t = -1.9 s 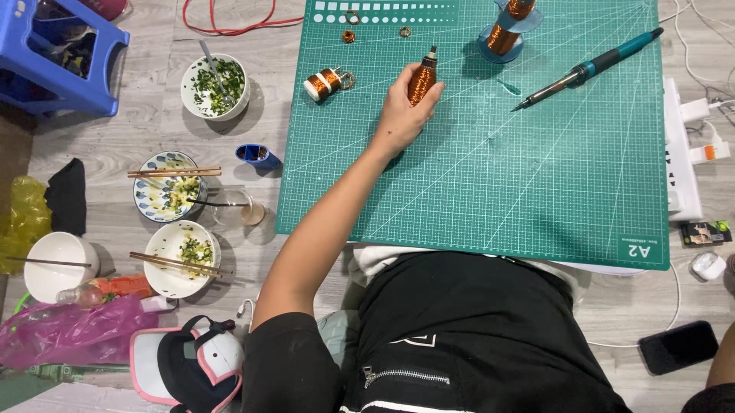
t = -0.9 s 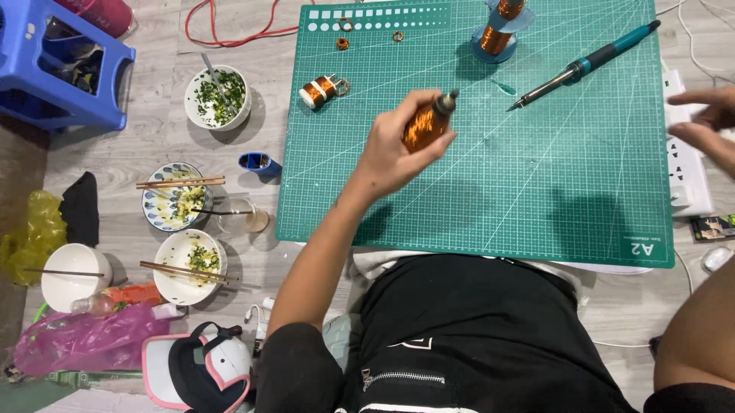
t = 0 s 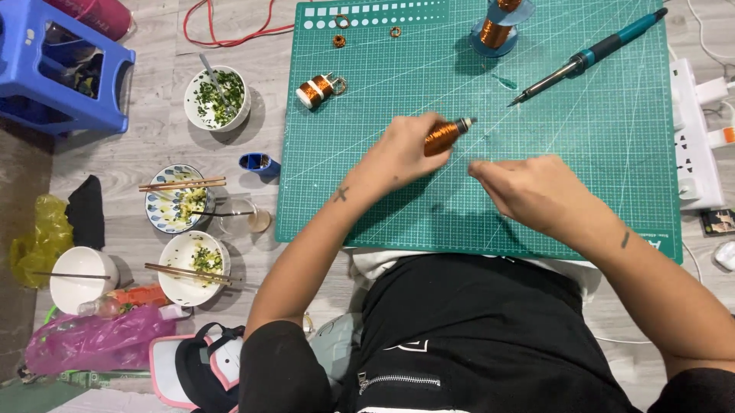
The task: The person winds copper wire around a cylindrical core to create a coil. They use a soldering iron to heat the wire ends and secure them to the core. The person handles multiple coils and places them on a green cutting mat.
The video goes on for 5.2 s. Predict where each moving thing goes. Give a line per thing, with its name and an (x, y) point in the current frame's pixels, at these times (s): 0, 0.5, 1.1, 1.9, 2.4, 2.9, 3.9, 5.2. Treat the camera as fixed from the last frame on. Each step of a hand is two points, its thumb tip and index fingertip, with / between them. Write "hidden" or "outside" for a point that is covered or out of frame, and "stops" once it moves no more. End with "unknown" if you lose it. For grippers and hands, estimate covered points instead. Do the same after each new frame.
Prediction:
copper-wound cylindrical core: (440, 138) (454, 167) (453, 183) (440, 163) (439, 149) (452, 161) (422, 88) (449, 107)
left hand: (444, 149)/(443, 125) (445, 178)/(449, 155) (433, 196)/(439, 176) (433, 181)/(436, 160) (443, 165)/(448, 136) (455, 177)/(480, 131) (452, 88)/(442, 81) (480, 121)/(471, 108)
right hand: (483, 169)/(475, 170) (481, 197)/(465, 199) (479, 188)/(468, 181) (486, 212)/(478, 210) (475, 199)/(471, 208) (489, 148)/(486, 159) (484, 135)/(481, 75) (542, 88)/(543, 42)

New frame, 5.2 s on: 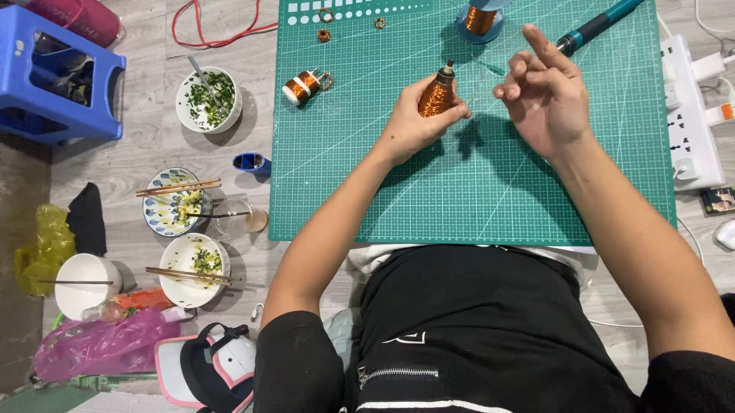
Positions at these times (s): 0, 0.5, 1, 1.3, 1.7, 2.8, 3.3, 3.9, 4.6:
copper-wound cylindrical core: (435, 98) (434, 99) (432, 97) (432, 96) (434, 98) (432, 95) (431, 93) (426, 91) (394, 76)
left hand: (467, 111)/(457, 98) (465, 113)/(458, 99) (464, 110)/(454, 97) (463, 110)/(454, 98) (465, 112)/(455, 100) (461, 111)/(451, 98) (463, 108)/(451, 96) (454, 103)/(443, 95) (429, 83)/(416, 83)
right hand: (528, 74)/(526, 27) (539, 61)/(554, 73) (536, 52)/(552, 76) (550, 63)/(540, 43) (524, 58)/(537, 52) (533, 60)/(546, 55) (556, 68)/(553, 48) (542, 70)/(530, 53) (487, 115)/(468, 103)

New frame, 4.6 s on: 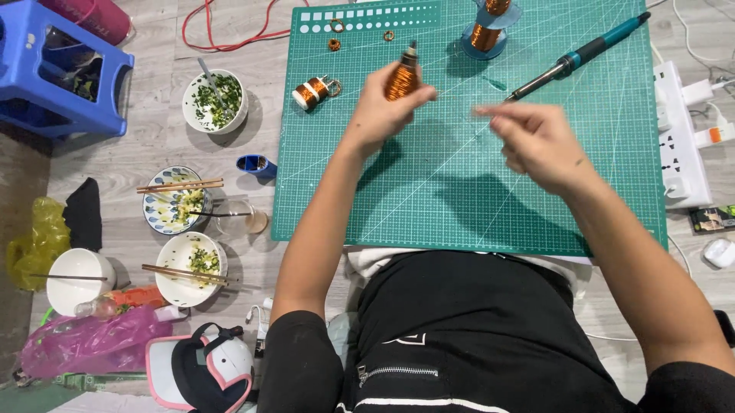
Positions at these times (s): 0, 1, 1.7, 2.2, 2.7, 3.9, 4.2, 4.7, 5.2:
copper-wound cylindrical core: (401, 81) (355, 89) (425, 103) (437, 122) (454, 124) (441, 105) (446, 116) (453, 133) (439, 115)
left hand: (436, 89)/(422, 88) (387, 100)/(369, 95) (434, 132)/(433, 110) (432, 134)/(442, 108) (453, 133)/(455, 106) (438, 112)/(441, 92) (438, 117)/(441, 100) (453, 117)/(449, 112) (425, 124)/(431, 101)
right hand: (491, 122)/(473, 110) (482, 193)/(491, 131) (457, 125)/(450, 130) (466, 124)/(463, 133) (481, 124)/(463, 120) (464, 130)/(465, 135) (462, 124)/(453, 116) (475, 102)/(465, 103) (466, 140)/(452, 137)

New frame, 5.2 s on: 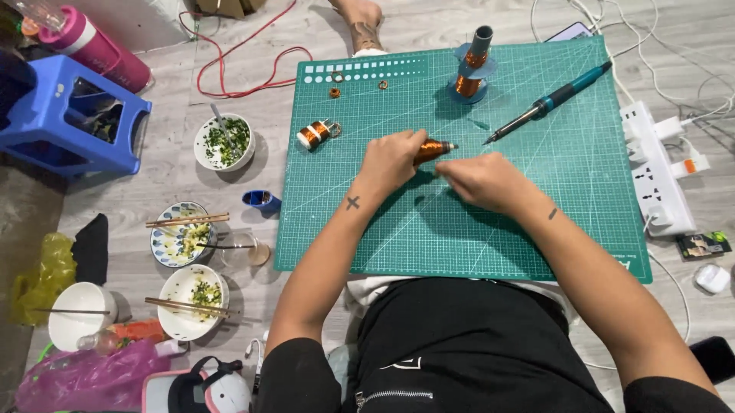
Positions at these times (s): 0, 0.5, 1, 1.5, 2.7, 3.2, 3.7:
copper-wound cylindrical core: (427, 150) (429, 153) (423, 154) (437, 169) (440, 172) (426, 148) (414, 134)
left hand: (414, 159)/(419, 138) (430, 162)/(437, 135) (410, 166)/(420, 137) (425, 164)/(440, 137) (423, 170)/(442, 139) (431, 159)/(434, 133) (421, 146)/(419, 126)
right hand: (451, 173)/(438, 170) (451, 166)/(457, 163) (442, 157)/(439, 161) (459, 142)/(448, 148) (456, 148)/(449, 153) (447, 162)/(450, 162) (442, 152)/(440, 150)

